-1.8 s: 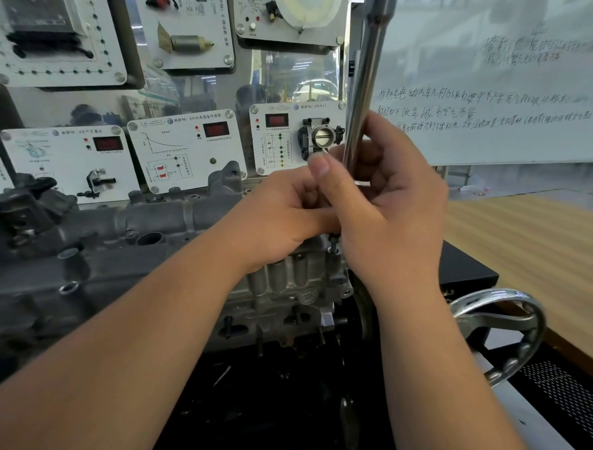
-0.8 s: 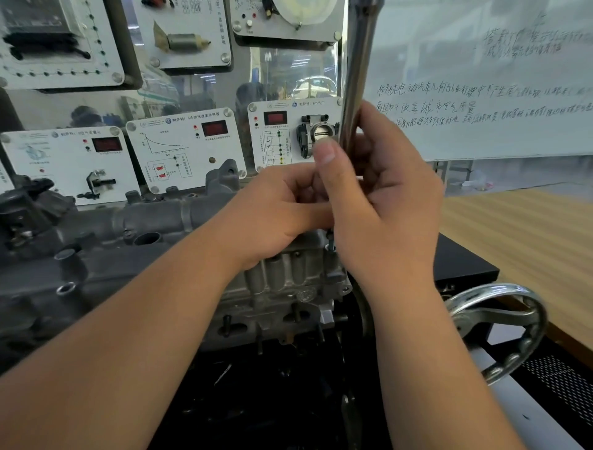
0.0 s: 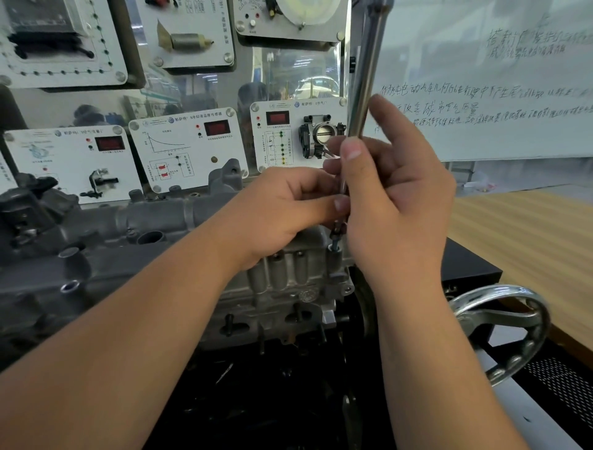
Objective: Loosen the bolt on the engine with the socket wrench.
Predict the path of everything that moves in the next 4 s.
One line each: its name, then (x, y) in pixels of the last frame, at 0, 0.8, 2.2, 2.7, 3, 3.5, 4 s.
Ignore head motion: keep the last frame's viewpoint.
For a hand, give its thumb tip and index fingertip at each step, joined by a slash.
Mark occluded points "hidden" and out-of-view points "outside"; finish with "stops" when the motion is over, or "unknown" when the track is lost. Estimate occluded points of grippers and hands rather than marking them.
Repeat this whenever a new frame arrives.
left hand: (347, 204)/(351, 204) (345, 210)/(336, 196) (349, 207)/(358, 200) (348, 204)/(353, 204) (348, 209)/(337, 198) (342, 207)/(345, 189) (350, 205)/(357, 200)
right hand: (356, 142)/(370, 100) (338, 139)/(334, 133) (358, 135)/(367, 96) (361, 136)/(369, 103) (327, 143)/(341, 125) (331, 140)/(345, 112) (358, 131)/(364, 100)

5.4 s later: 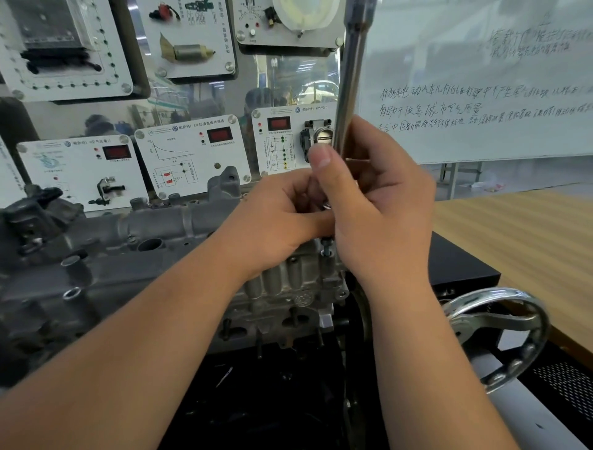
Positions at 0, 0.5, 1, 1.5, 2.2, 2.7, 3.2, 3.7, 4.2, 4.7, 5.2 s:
left hand: (345, 214)/(338, 199) (340, 215)/(341, 196) (344, 213)/(349, 198) (340, 209)/(339, 201) (341, 217)/(338, 204) (346, 219)/(340, 211) (343, 217)/(341, 203) (347, 217)/(355, 206) (344, 215)/(346, 203) (345, 216)/(341, 203) (340, 216)/(343, 194)
right hand: (322, 145)/(317, 136) (320, 150)/(315, 141) (336, 141)/(324, 132) (320, 148)/(325, 122) (331, 143)/(319, 152) (327, 147)/(331, 122) (328, 146)/(324, 137) (329, 143)/(322, 139) (330, 145)/(329, 127) (336, 142)/(325, 136) (317, 144)/(323, 126)

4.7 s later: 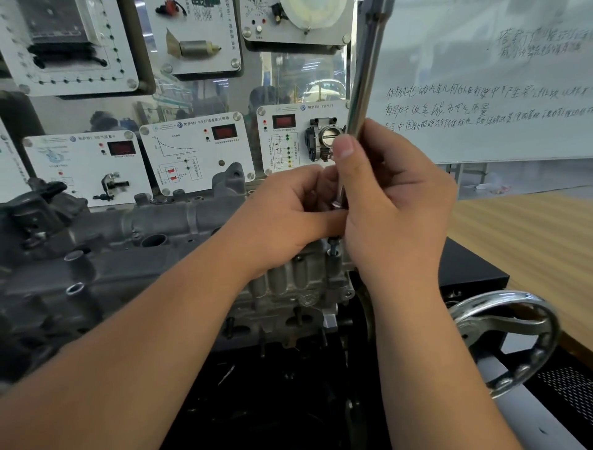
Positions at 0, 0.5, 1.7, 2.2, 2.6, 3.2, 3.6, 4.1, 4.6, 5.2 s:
steel socket wrench: (358, 110) (352, 110) (353, 109) (348, 110) (345, 109) (356, 107) stops
left hand: (352, 214)/(348, 201) (347, 214)/(351, 192) (352, 212)/(361, 203) (348, 215)/(349, 197) (349, 214)/(359, 202) (352, 220)/(360, 200) (348, 218)/(355, 202) (351, 218)/(350, 199) (354, 217)/(362, 196) (354, 220)/(369, 190)
right hand: (346, 137)/(335, 132) (326, 140)/(333, 121) (328, 139)/(340, 118) (323, 140)/(336, 115) (349, 141)/(352, 101) (355, 138)/(354, 102) (345, 143)/(338, 124) (339, 140)/(333, 130) (331, 135)/(342, 119) (329, 139)/(343, 111)

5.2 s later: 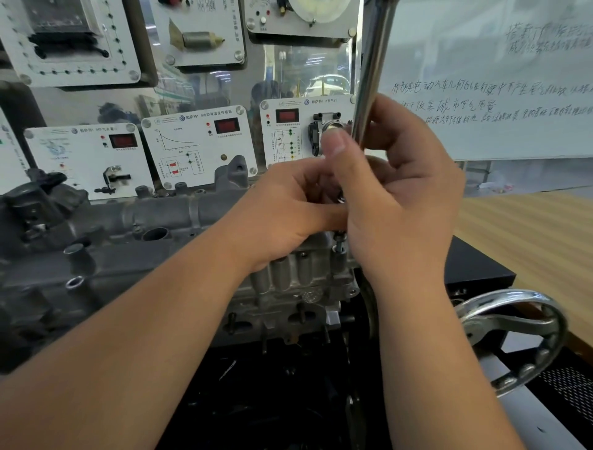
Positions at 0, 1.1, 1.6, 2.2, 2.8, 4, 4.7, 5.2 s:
left hand: (361, 214)/(377, 183) (367, 214)/(376, 192) (357, 214)/(366, 193) (357, 211)/(370, 189) (359, 209)/(365, 191) (354, 209)/(373, 186) (356, 205)/(366, 195) (361, 212)/(366, 194)
right hand: (337, 129)/(353, 100) (336, 127)/(344, 101) (345, 127)/(353, 94) (336, 130)/(345, 105) (339, 128)/(342, 118) (339, 132)/(340, 120) (362, 124)/(343, 137) (365, 123)/(339, 148)

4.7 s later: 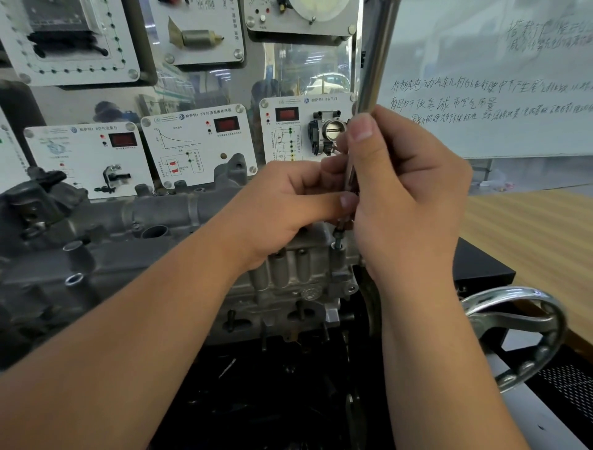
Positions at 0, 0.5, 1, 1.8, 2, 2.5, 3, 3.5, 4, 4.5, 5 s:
steel socket wrench: (369, 93) (365, 93) (359, 92) (362, 98) (367, 89) (349, 112) (350, 109) (355, 104) (361, 105) (347, 105) (354, 104)
left hand: (355, 203)/(365, 192) (360, 209)/(365, 191) (354, 207)/(358, 200) (348, 204)/(346, 193) (355, 191)/(354, 194) (351, 200)/(366, 189) (351, 196)/(351, 196) (352, 192)/(358, 194) (354, 195)/(360, 197) (347, 193)/(358, 191) (348, 203)/(367, 188)
right hand: (361, 121)/(341, 134) (363, 120)/(338, 145) (351, 125)/(335, 137) (335, 135)/(348, 102) (349, 135)/(342, 123) (339, 129)/(341, 96) (347, 127)/(344, 100) (349, 131)/(373, 77) (359, 129)/(352, 100) (349, 136)/(357, 91) (353, 132)/(365, 85)

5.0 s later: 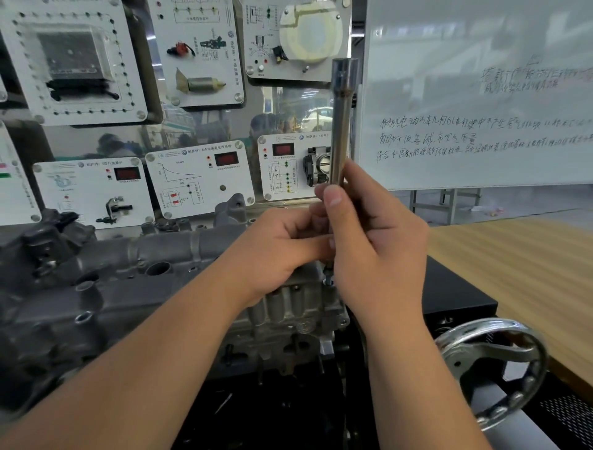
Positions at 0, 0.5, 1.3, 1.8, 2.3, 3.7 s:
left hand: (336, 243)/(353, 230) (340, 237)/(348, 243) (343, 247)/(336, 227) (343, 246)/(337, 231) (343, 248)/(343, 236) (337, 237)/(339, 230)
right hand: (338, 186)/(347, 147) (346, 184)/(347, 154) (326, 189)/(329, 166) (327, 188)/(350, 147) (322, 189)/(348, 141) (335, 186)/(339, 150)

